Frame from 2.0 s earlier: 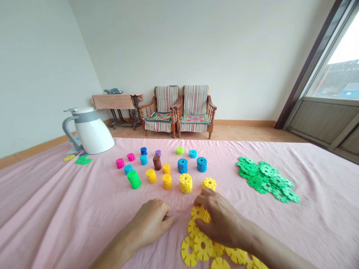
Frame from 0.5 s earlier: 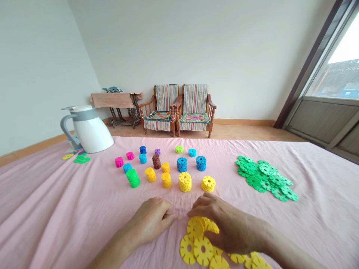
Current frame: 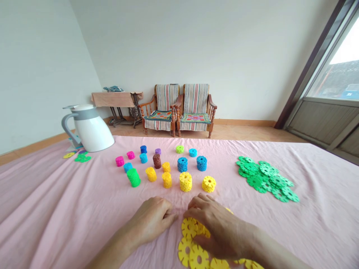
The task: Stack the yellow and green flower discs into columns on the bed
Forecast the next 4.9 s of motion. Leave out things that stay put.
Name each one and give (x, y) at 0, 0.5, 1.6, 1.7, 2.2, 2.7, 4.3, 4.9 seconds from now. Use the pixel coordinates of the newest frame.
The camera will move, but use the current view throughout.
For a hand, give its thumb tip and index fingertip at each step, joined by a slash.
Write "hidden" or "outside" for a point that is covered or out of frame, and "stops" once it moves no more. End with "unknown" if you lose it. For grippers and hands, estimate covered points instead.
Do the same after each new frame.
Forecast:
yellow flower disc: (189, 228) (201, 192) (209, 180) (209, 180) hidden hidden hidden hidden
yellow flower disc: hidden (196, 224) (196, 224) (196, 224) (204, 187) (209, 178) (209, 180) hidden
yellow flower disc: hidden hidden hidden hidden (203, 223) (203, 223) (201, 223) (210, 178)
right hand: (199, 242)/(185, 226) (209, 200)/(201, 188) (205, 223)/(196, 212) (202, 238)/(191, 221) (204, 195)/(201, 185) (209, 183)/(208, 176) (206, 230)/(198, 216) (209, 182)/(210, 176)

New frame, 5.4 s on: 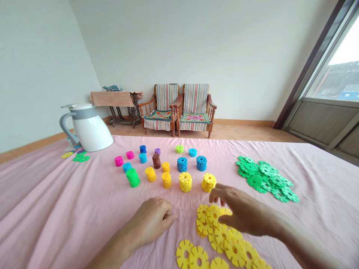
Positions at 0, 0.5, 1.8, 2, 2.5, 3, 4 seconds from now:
yellow flower disc: (225, 214) (213, 201) (209, 177) stops
yellow flower disc: (204, 213) (204, 213) (204, 213) (203, 214) (188, 207) (187, 210) hidden
yellow flower disc: (185, 253) (185, 253) (185, 253) (185, 253) (185, 253) (185, 255) (187, 208)
left hand: (171, 216)/(161, 223) (171, 216)/(160, 222) (171, 216)/(161, 224) (171, 216)/(161, 225) (170, 217)/(161, 225) (182, 246)/(182, 237) (179, 217)/(186, 206)
right hand: (225, 215)/(214, 206) (221, 208)/(210, 196) (213, 226)/(196, 212) (212, 225)/(198, 212) (193, 203)/(186, 199) (233, 192)/(231, 196) (240, 195)/(237, 198)

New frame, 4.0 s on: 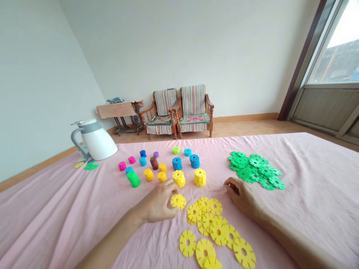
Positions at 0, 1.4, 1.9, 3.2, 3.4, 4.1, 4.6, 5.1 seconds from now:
yellow flower disc: (194, 213) (179, 200) (176, 197) (176, 197) (176, 197) (176, 197) (176, 197) hidden
small yellow flower disc: hidden (190, 216) (191, 216) (152, 173) (147, 172) stops
yellow flower disc: (203, 205) (203, 205) (203, 205) (203, 205) (203, 205) (203, 204) (180, 192) (178, 201)
left hand: (171, 208)/(177, 199) (178, 207)/(187, 198) (185, 222)/(193, 218) (160, 176)/(160, 172) (171, 188)/(172, 188) (204, 215)/(210, 204) (177, 199)/(185, 188) (173, 205)/(179, 194)

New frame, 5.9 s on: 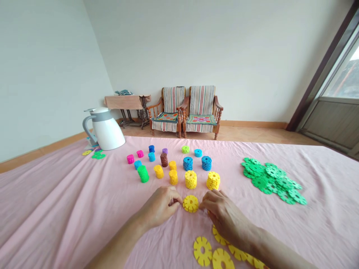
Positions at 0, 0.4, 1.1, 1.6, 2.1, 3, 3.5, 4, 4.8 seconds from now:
yellow flower disc: (203, 250) (203, 250) (203, 250) (203, 250) (203, 250) (195, 217) (191, 202) hidden hidden
yellow flower disc: (216, 211) (216, 211) (216, 211) (216, 211) (216, 211) (216, 211) (216, 211) (216, 211) (197, 195)
left hand: (174, 205)/(185, 210) (176, 206)/(188, 210) (173, 212)/(188, 219) (174, 213)/(191, 219) (177, 218)/(187, 221) (189, 227)/(200, 217) (187, 209)/(196, 203) (209, 221)/(223, 213) (196, 204)/(203, 195)
right hand: (210, 209)/(201, 216) (212, 211)/(200, 217) (204, 197)/(195, 198) (204, 200)/(195, 202) (212, 202)/(203, 202) (243, 196)/(237, 195) stops

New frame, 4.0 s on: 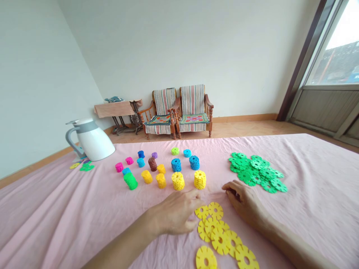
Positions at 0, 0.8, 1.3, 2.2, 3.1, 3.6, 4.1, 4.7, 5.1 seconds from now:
yellow flower disc: (201, 211) (182, 197) (178, 204) hidden hidden hidden hidden hidden hidden
yellow flower disc: (215, 211) (215, 211) (215, 211) (215, 211) (178, 205) stops
left hand: (194, 222)/(207, 212) (179, 206)/(187, 196) (174, 209)/(182, 201) (214, 223)/(220, 210) (172, 211)/(183, 205) (179, 221)/(188, 207) (180, 214)/(185, 207) outside/(214, 260) outside/(212, 250)

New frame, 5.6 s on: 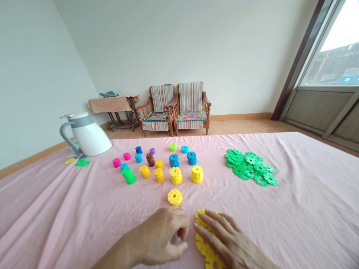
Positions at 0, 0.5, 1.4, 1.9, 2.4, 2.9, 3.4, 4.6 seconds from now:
yellow flower disc: hidden (202, 197) (203, 194) (174, 190) (174, 195) (174, 194) hidden hidden
yellow flower disc: hidden hidden hidden (201, 197) (201, 197) (203, 197) (182, 187) (175, 191)
pile of yellow flower discs: (210, 238) (209, 201) (222, 206) stops
left hand: (181, 248)/(183, 246) (177, 258)/(176, 257) (206, 200)/(204, 194) (177, 193)/(178, 183) (178, 198)/(181, 187) (204, 204)/(204, 201) (182, 191)/(185, 185) (204, 207)/(209, 197)
right hand: (211, 263)/(194, 228) (205, 203)/(198, 197) (233, 181)/(230, 180) stops

